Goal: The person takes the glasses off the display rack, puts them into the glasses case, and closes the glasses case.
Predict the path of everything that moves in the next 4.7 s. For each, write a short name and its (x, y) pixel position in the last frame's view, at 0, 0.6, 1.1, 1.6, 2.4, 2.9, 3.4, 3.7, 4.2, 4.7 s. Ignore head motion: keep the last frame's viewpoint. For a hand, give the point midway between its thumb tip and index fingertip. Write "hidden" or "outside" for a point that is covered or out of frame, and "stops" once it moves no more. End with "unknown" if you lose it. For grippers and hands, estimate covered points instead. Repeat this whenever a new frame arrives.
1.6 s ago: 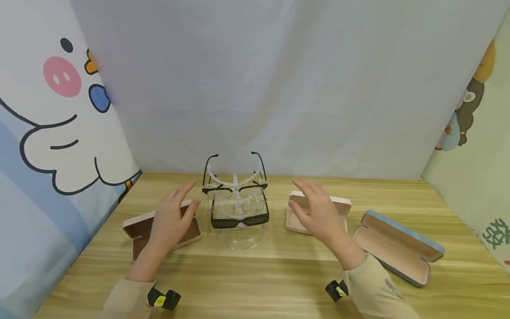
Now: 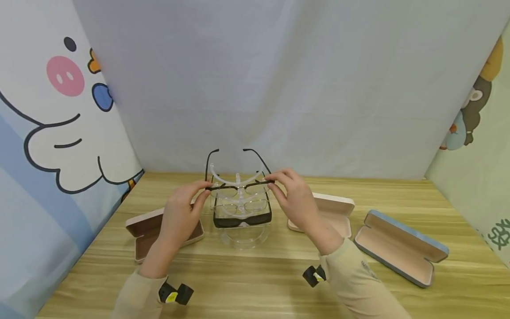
black half-rim eyeglasses: (241, 188) (261, 192) (271, 199) (272, 199) (280, 199) (291, 199) (307, 201) (314, 203) (319, 205) (320, 210)
left hand: (211, 186) (228, 188) (236, 192) (239, 192) (251, 191) (261, 187) (272, 191) (278, 194) (285, 196) (290, 201)
right hand: (263, 180) (284, 185) (294, 192) (296, 194) (306, 196) (315, 198) (330, 198) (335, 200) (340, 204) (344, 211)

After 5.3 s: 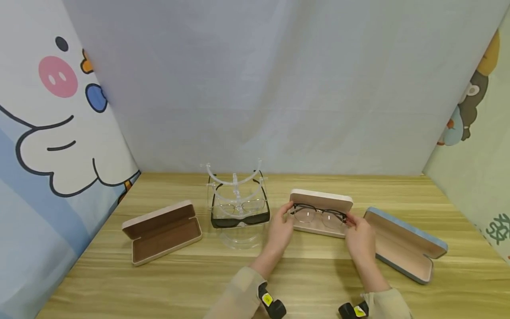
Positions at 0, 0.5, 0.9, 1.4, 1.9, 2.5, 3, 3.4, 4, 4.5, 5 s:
left hand: (287, 205) (289, 208) (291, 209) (291, 209) (286, 199) (289, 201) (291, 202) (287, 201) (286, 209) (285, 211) (281, 217)
right hand: (341, 215) (340, 214) (338, 215) (334, 214) (342, 206) (335, 204) (335, 203) (335, 209) (334, 219) (332, 221) (322, 215)

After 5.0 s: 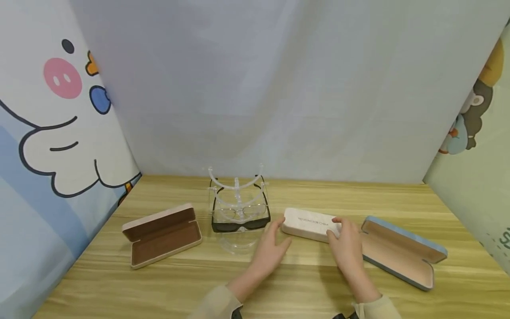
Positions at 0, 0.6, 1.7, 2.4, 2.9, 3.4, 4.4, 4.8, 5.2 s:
thin wire-frame eyeglasses: (240, 208) (240, 208) (240, 208) (241, 207) (245, 208) (252, 211) (274, 206) (282, 205) (291, 206)
left hand: (281, 222) (246, 215) (213, 209) (213, 209) (214, 213) (217, 216) (240, 203) (249, 202) (259, 201)
right hand: (322, 222) (286, 214) (260, 201) (266, 201) (272, 201) (282, 202) (303, 199) (310, 197) (319, 199)

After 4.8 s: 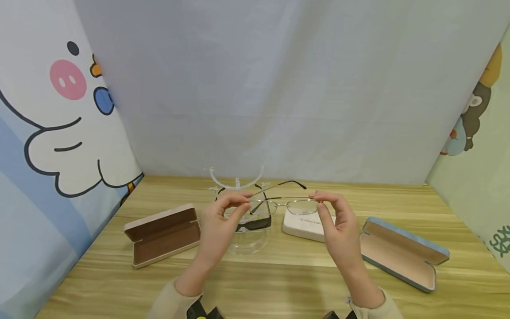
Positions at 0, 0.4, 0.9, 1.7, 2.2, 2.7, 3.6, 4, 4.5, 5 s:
thin wire-frame eyeglasses: (282, 206) (291, 206) (314, 210) (353, 224) (364, 233) (378, 242) (393, 252) (394, 255) stops
left hand: (249, 202) (259, 201) (281, 204) (314, 215) (326, 221) (339, 226) (359, 238) (360, 238) (359, 237) (363, 226)
right hand: (310, 198) (319, 199) (338, 206) (370, 223) (387, 236) (398, 243) (411, 255) (415, 257) (412, 259) unknown

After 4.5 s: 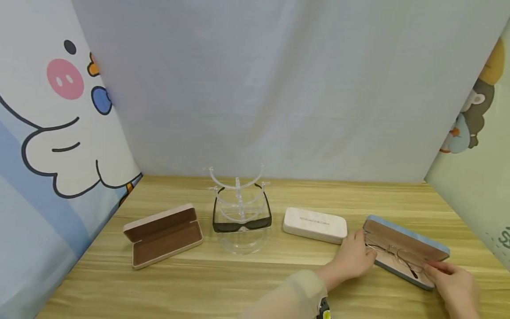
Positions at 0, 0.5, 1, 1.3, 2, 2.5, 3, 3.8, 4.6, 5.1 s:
left hand: (359, 235) (362, 224) (361, 229) (364, 229) (363, 229) (361, 234) (356, 236) (327, 236) (270, 229) (238, 224)

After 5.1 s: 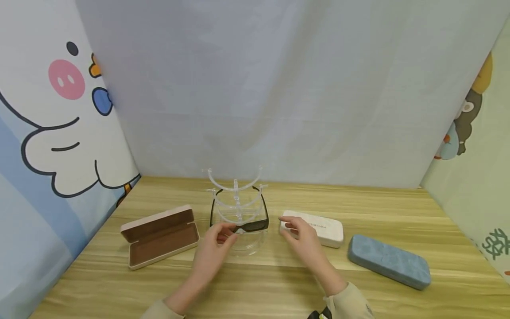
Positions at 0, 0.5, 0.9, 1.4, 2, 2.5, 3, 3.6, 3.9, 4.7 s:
black sunglasses: (240, 227) (240, 228) (240, 228) (243, 226) (248, 227) (250, 229) (257, 234) (262, 235) (263, 236) (273, 233)
left hand: (235, 226) (219, 218) (217, 220) (218, 220) (218, 223) (219, 225) (223, 230) (229, 231) (230, 231) (239, 229)
right hand: (275, 221) (262, 217) (260, 219) (263, 215) (271, 215) (276, 215) (283, 220) (288, 222) (290, 223) (300, 216)

